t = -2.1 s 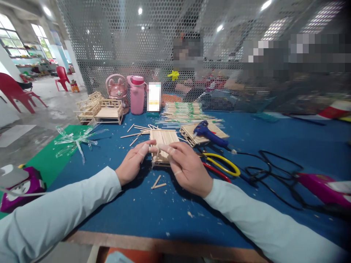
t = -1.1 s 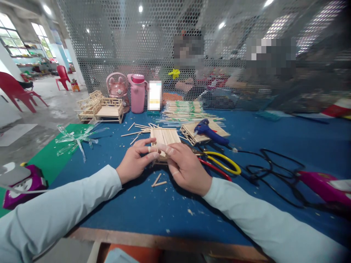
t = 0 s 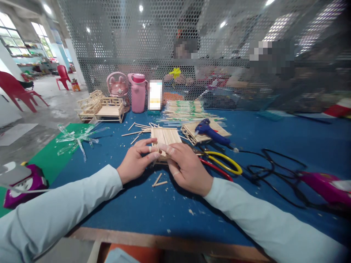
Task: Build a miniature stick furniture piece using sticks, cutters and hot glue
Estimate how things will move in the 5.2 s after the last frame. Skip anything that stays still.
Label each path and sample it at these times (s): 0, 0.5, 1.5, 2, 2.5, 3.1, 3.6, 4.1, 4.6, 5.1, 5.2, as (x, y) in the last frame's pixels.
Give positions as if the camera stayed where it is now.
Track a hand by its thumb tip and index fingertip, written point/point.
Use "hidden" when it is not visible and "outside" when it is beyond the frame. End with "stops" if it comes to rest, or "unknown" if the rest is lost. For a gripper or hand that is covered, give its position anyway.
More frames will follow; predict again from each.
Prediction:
left hand: (158, 154)/(162, 155) (159, 154)/(163, 155) (158, 154)/(163, 155) (159, 154)/(163, 153) (148, 147)/(152, 147) (151, 152)/(152, 148) (150, 152)/(153, 149) (150, 153)/(153, 149) (149, 154)/(155, 148) (150, 156)/(158, 152) (151, 156)/(159, 153)
right hand: (170, 159)/(156, 146) (171, 158)/(162, 139) (170, 160)/(156, 147) (170, 160)/(157, 144) (183, 157)/(179, 139) (181, 158)/(176, 141) (175, 159)/(163, 150) (172, 162)/(159, 154) stops

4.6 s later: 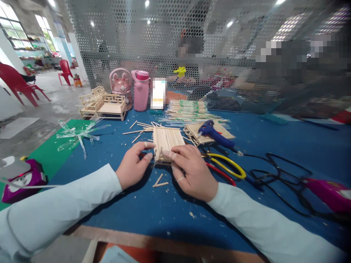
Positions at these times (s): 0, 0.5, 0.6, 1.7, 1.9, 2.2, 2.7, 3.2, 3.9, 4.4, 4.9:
left hand: (151, 154)/(156, 148) (151, 156)/(160, 152) (152, 156)/(161, 153) (154, 159)/(166, 159) (155, 159)/(165, 159) (155, 159)/(164, 160) (155, 158)/(166, 157) stops
right hand: (174, 163)/(160, 153) (175, 163)/(161, 155) (175, 163)/(161, 154) (181, 167)/(166, 158) (182, 166)/(168, 157) (183, 163)/(172, 150) (181, 158)/(162, 146) (181, 158)/(160, 144) (180, 160)/(159, 144) (180, 159)/(159, 143) (180, 162)/(160, 146)

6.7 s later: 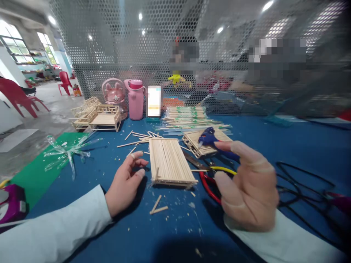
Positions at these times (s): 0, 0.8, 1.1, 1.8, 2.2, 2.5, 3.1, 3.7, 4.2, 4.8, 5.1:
short wooden stick: (199, 170) (199, 170) (199, 170) (199, 170) (193, 170) (211, 153) (200, 179) stops
left hand: (143, 170)/(142, 154) (144, 170)/(144, 156) (145, 170)/(144, 156) (145, 171)/(144, 156) (124, 148)/(124, 143) (126, 151)/(132, 154) (171, 246)/(163, 254) (170, 232)/(162, 242) (144, 174)/(150, 154) (144, 176)/(162, 172) (148, 174)/(151, 156)

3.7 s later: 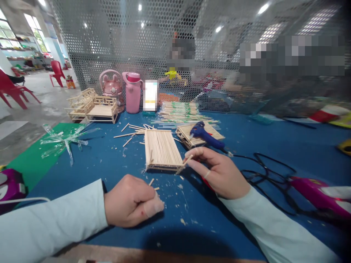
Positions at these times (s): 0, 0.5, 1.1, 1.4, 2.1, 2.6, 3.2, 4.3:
left hand: (162, 203)/(155, 213) (141, 158)/(147, 141) (141, 161)/(157, 157) (144, 159)/(147, 142) (146, 161)/(146, 137) (148, 164)/(147, 138) (151, 158)/(155, 157) (152, 158)/(156, 160)

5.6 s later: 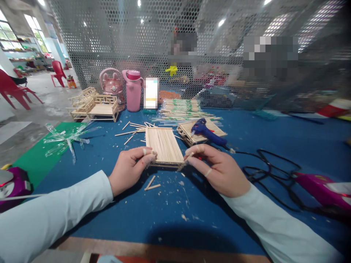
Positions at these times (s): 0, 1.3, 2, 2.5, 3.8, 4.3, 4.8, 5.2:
wooden stick furniture frame: (163, 147) (164, 148) (162, 146) (157, 145) stops
short wooden stick: (188, 159) (198, 153) (188, 170) (185, 145) (197, 136) hidden hidden hidden
left hand: (153, 155)/(158, 158) (130, 137)/(136, 136) (144, 118)/(149, 131) (126, 130)/(134, 138) (131, 143)/(129, 139) (133, 132)/(132, 132) (139, 139)/(138, 137) (139, 139)/(139, 137)
right hand: (190, 156)/(188, 156) (197, 154)/(194, 155) (182, 168)/(185, 168) (182, 143)/(182, 139) (193, 139)/(194, 139) (190, 161)/(203, 157) (196, 174)/(202, 166) (205, 150)/(192, 137)

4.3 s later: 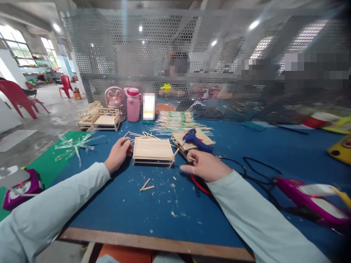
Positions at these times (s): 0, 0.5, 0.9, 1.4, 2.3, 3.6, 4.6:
left hand: (132, 141)/(131, 140) (137, 146)/(136, 145) (136, 146)/(137, 145) (136, 146)/(136, 144) (136, 146)/(137, 145) (132, 150)/(131, 144) (135, 152)/(130, 147)
right hand: (181, 167)/(192, 163) (187, 179)/(192, 172) (190, 155)/(181, 144) (183, 157)/(174, 148) (182, 156)/(173, 145) (186, 158)/(185, 159) (191, 151)/(190, 147)

